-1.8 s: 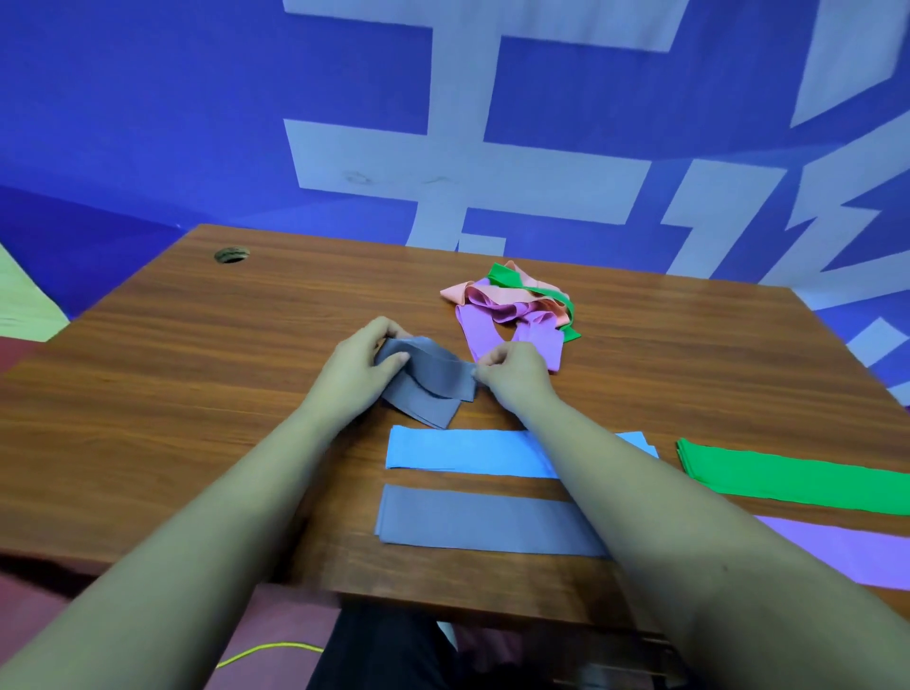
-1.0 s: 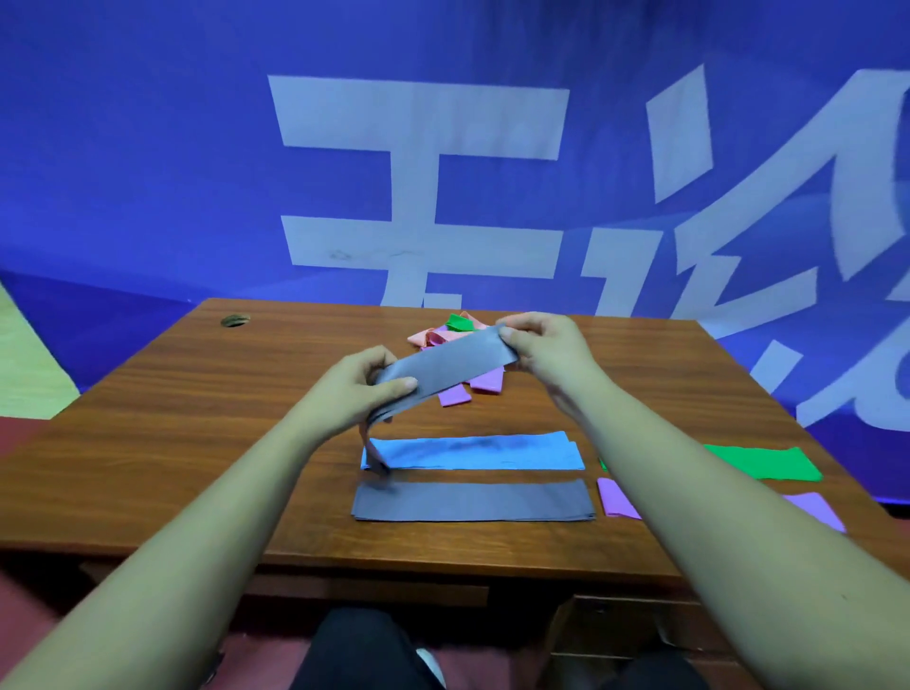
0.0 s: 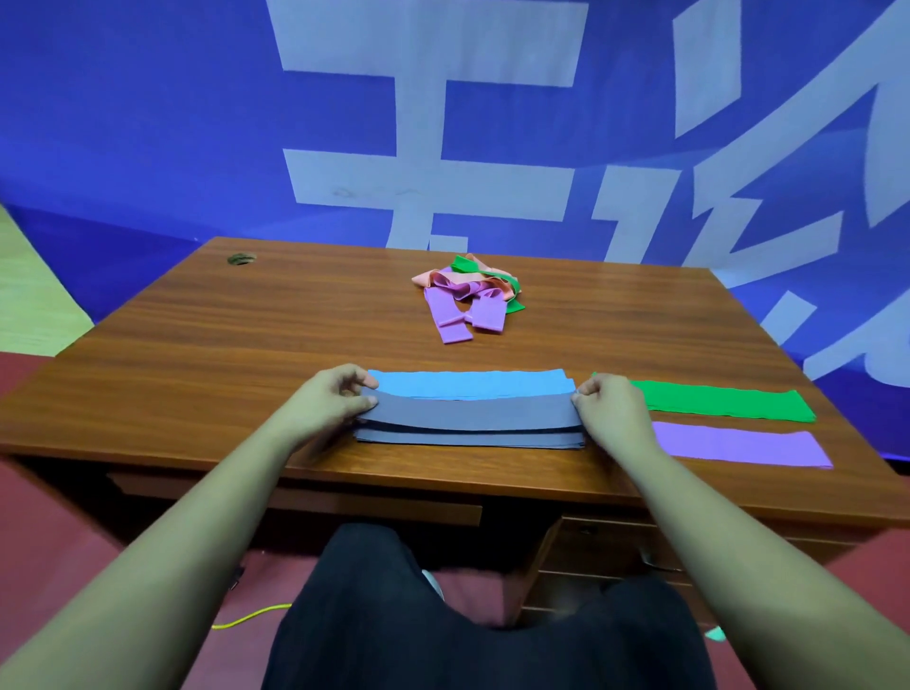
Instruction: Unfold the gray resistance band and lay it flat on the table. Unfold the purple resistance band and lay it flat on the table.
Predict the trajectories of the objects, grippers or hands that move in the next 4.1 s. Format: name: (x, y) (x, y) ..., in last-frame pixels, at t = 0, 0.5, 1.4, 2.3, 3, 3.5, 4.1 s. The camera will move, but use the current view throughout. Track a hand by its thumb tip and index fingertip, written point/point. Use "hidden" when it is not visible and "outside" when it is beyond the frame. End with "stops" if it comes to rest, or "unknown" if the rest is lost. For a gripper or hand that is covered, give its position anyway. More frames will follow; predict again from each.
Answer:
purple resistance band: (486, 312) (486, 312) (486, 312) (484, 308) (505, 226) (537, 240) (561, 262)
left hand: (371, 402)/(373, 391) (376, 416)/(380, 406) (395, 404)/(395, 392) (459, 333)/(463, 320) (516, 233)/(509, 214) (525, 239)/(526, 251) (539, 325)/(523, 295)
right hand: (581, 399)/(579, 405) (584, 417)/(580, 404) (515, 409)/(519, 389) (498, 322)/(498, 316) (529, 182)/(524, 191) (611, 207)/(603, 208) (653, 204)/(639, 212)

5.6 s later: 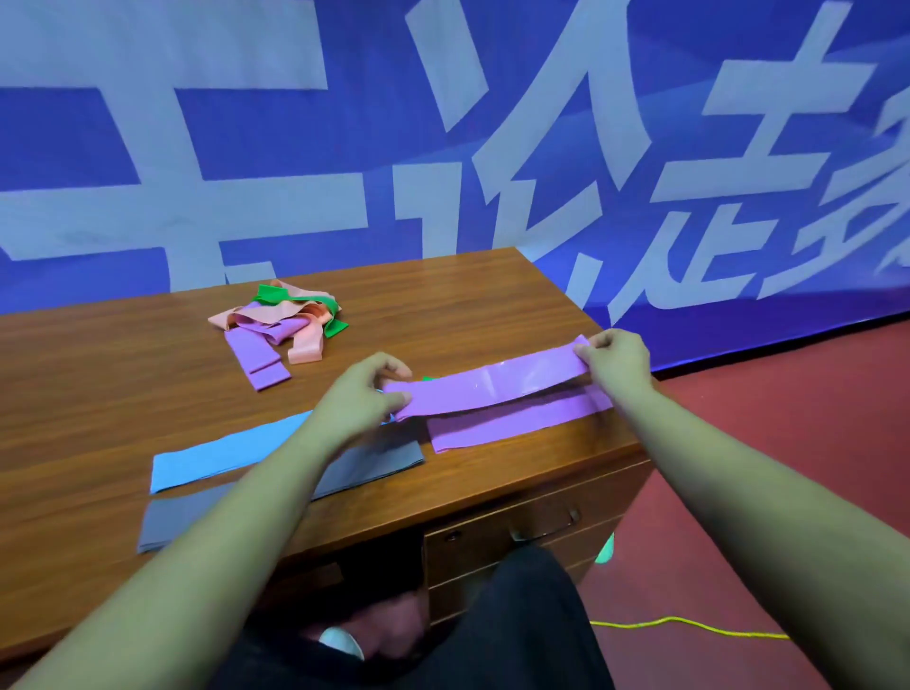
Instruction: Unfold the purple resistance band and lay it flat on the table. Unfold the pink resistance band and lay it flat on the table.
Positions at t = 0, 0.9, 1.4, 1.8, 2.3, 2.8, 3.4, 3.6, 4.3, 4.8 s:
purple resistance band: (491, 384) (526, 418) (529, 413) (509, 421) stops
pink resistance band: (306, 333) (306, 333) (306, 333) (306, 333) (306, 333) (288, 300) (279, 230) (296, 231) (334, 233) (266, 268)
left hand: (405, 399)/(410, 383) (451, 429)/(453, 418) (470, 434)/(465, 409) (436, 399)/(422, 391) (269, 370)/(260, 357) (271, 374)/(263, 357) (317, 260)/(302, 235) (319, 241)/(316, 238) (295, 184)/(298, 188) (283, 178)/(283, 187)
right hand: (578, 344)/(585, 356) (606, 383)/(610, 387) (609, 377)/(611, 379) (540, 361)/(544, 356) (332, 347)/(341, 338) (304, 294)/(295, 294) (300, 156)/(288, 151) (334, 127)/(325, 111) (310, 161)/(312, 156) (297, 158)/(300, 171)

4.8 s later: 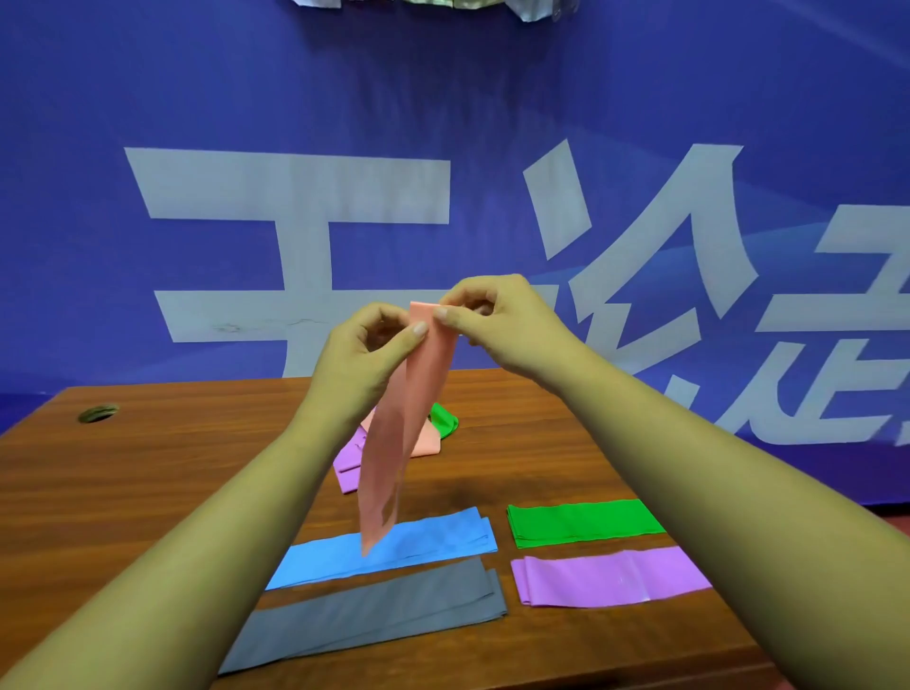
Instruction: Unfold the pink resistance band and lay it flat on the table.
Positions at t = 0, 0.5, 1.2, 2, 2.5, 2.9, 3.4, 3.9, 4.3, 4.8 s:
pink resistance band: (402, 413) (451, 389) (473, 487) (438, 491) stops
pink resistance band: (425, 440) (425, 440) (425, 440) (425, 440) (425, 440) (388, 414) (378, 369) (381, 362) (399, 362) (420, 379)
left hand: (423, 324)/(421, 330) (462, 421)/(461, 409) (388, 487)/(380, 485) (348, 500)/(336, 503) (369, 459)/(370, 450) (414, 455)/(409, 454) (388, 375)/(386, 375) (374, 370)/(364, 366) (404, 322)/(407, 326) (430, 416)/(434, 411)
right hand: (438, 309)/(437, 318) (482, 301)/(480, 312) (559, 450)/(561, 454) (528, 468)/(528, 463) (433, 441)/(445, 440) (427, 442)/(437, 438) (412, 359)/(416, 353) (425, 304)/(430, 302) (417, 286)/(416, 284) (456, 275)/(462, 276)

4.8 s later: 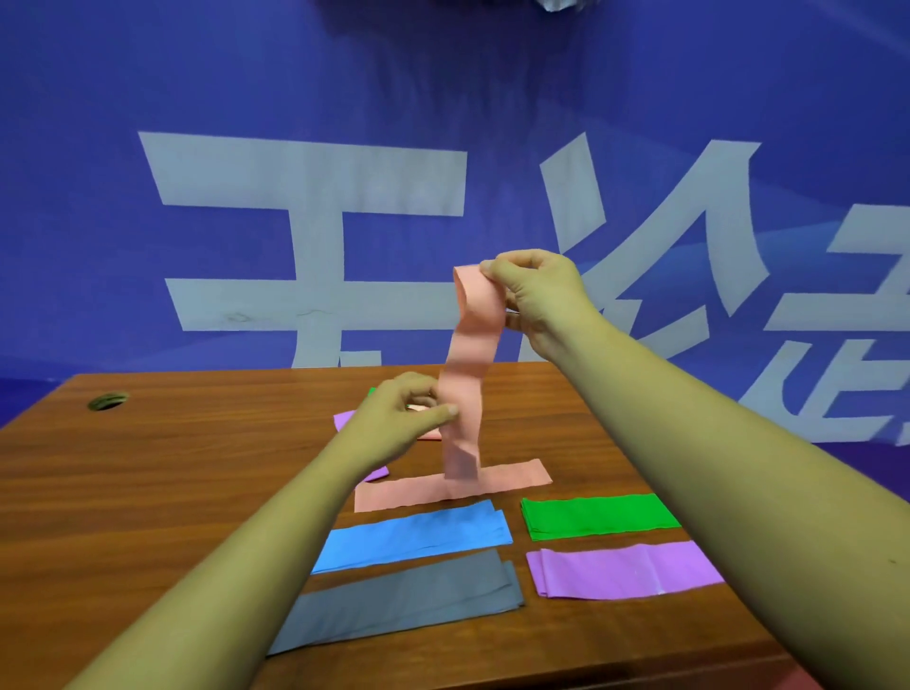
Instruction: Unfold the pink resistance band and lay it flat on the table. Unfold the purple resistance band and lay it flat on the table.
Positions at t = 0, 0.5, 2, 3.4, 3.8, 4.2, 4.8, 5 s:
pink resistance band: (466, 370) (443, 375) (452, 411) (455, 479) (452, 482) (436, 483) stops
left hand: (452, 408)/(457, 403) (437, 295)/(452, 299) (451, 326)/(453, 327) (362, 484)/(361, 468) (361, 492)/(362, 478) (345, 462)/(346, 458) (354, 441)/(356, 439) (345, 401)/(349, 397)
right hand: (482, 268)/(487, 269) (478, 341)/(493, 349) (464, 311)/(464, 320) (541, 452)/(543, 453) (540, 461)/(541, 462) (487, 438)/(487, 429) (375, 445)/(372, 435) (361, 400)/(357, 396)

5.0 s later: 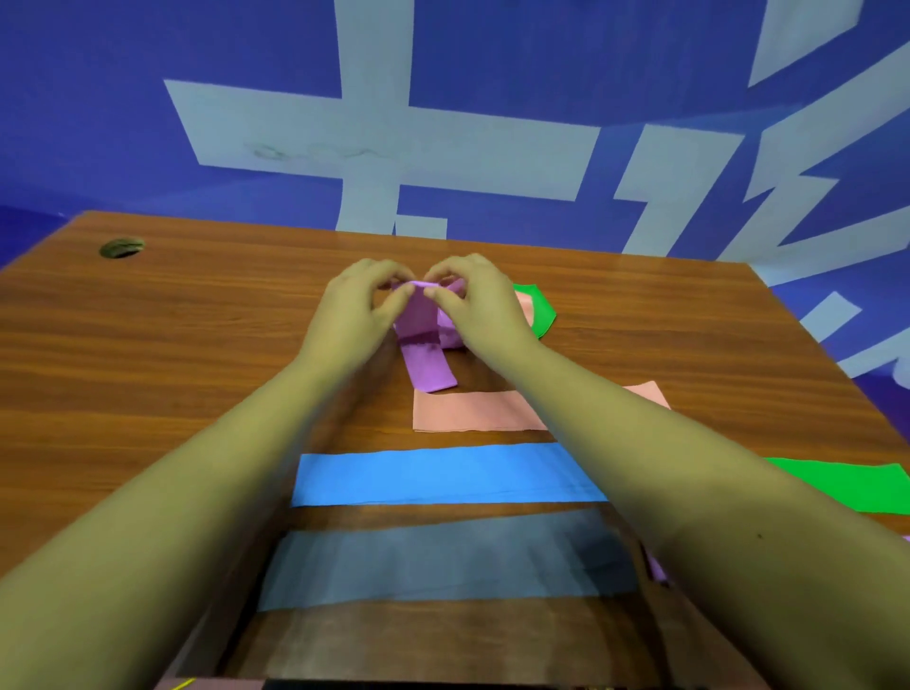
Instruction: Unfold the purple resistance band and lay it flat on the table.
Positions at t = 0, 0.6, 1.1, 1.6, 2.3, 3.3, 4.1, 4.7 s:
purple resistance band: (419, 327) hidden hidden hidden outside outside outside outside
left hand: (409, 288)/(416, 283) (451, 190)/(456, 208) (595, 429)/(571, 424) (655, 554)/(662, 548) (661, 513)/(658, 496) (681, 538)/(687, 529) (598, 447)/(596, 441) (443, 342)/(442, 323)
right hand: (431, 288)/(426, 282) (565, 130)/(557, 126) (724, 316)/(741, 332) (858, 403)/(878, 425) outside outside (846, 468)/(841, 458) (511, 342)/(513, 324)

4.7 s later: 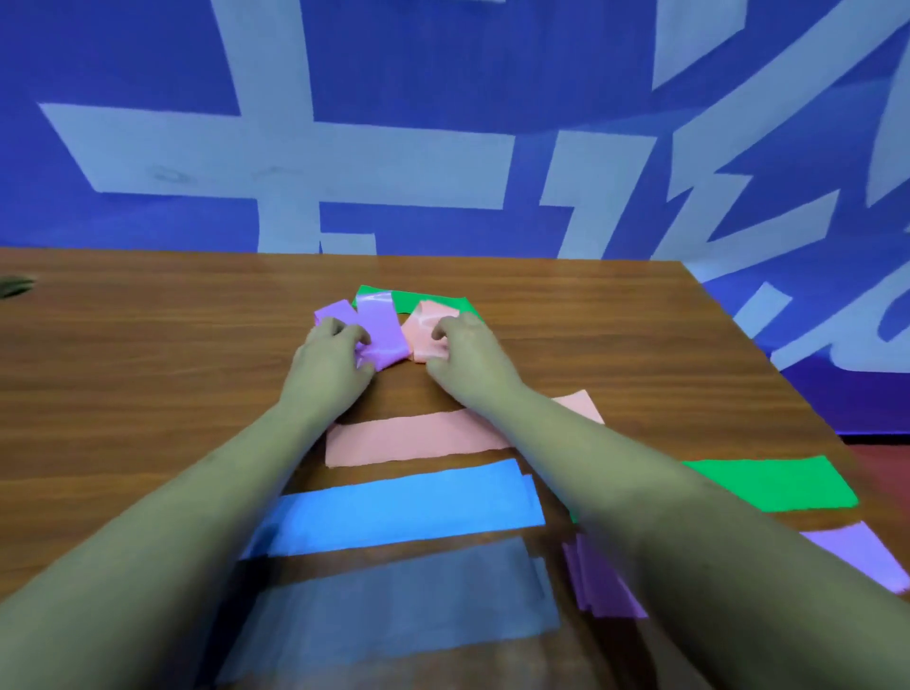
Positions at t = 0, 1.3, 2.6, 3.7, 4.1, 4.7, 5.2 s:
purple resistance band: (373, 330) (467, 355) (450, 369) (600, 406) (626, 459) (702, 533) (726, 571)
left hand: (364, 365)/(364, 344) (446, 316)/(407, 284) (606, 88)/(618, 107) (644, 491)/(638, 471) (631, 599)/(594, 519) (594, 557)/(615, 548) (622, 574)/(623, 571)
right hand: (435, 360)/(438, 340) (481, 145)/(511, 149) (675, 87)/(635, 126) (759, 202)/(743, 220) (808, 327)/(793, 342) (860, 500)/(870, 515) (878, 538)/(894, 553)

